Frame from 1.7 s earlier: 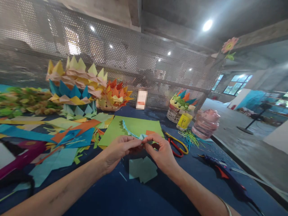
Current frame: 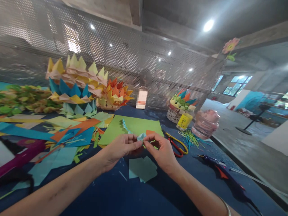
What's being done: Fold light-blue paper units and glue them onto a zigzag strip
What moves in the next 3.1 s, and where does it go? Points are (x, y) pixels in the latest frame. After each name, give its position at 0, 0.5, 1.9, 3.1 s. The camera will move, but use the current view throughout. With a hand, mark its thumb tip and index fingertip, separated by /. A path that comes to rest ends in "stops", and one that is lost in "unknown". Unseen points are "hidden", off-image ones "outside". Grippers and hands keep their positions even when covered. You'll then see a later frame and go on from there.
right hand: (144, 142)/(144, 141) (144, 143)/(142, 140) (143, 143)/(143, 142) (146, 142)/(147, 135)

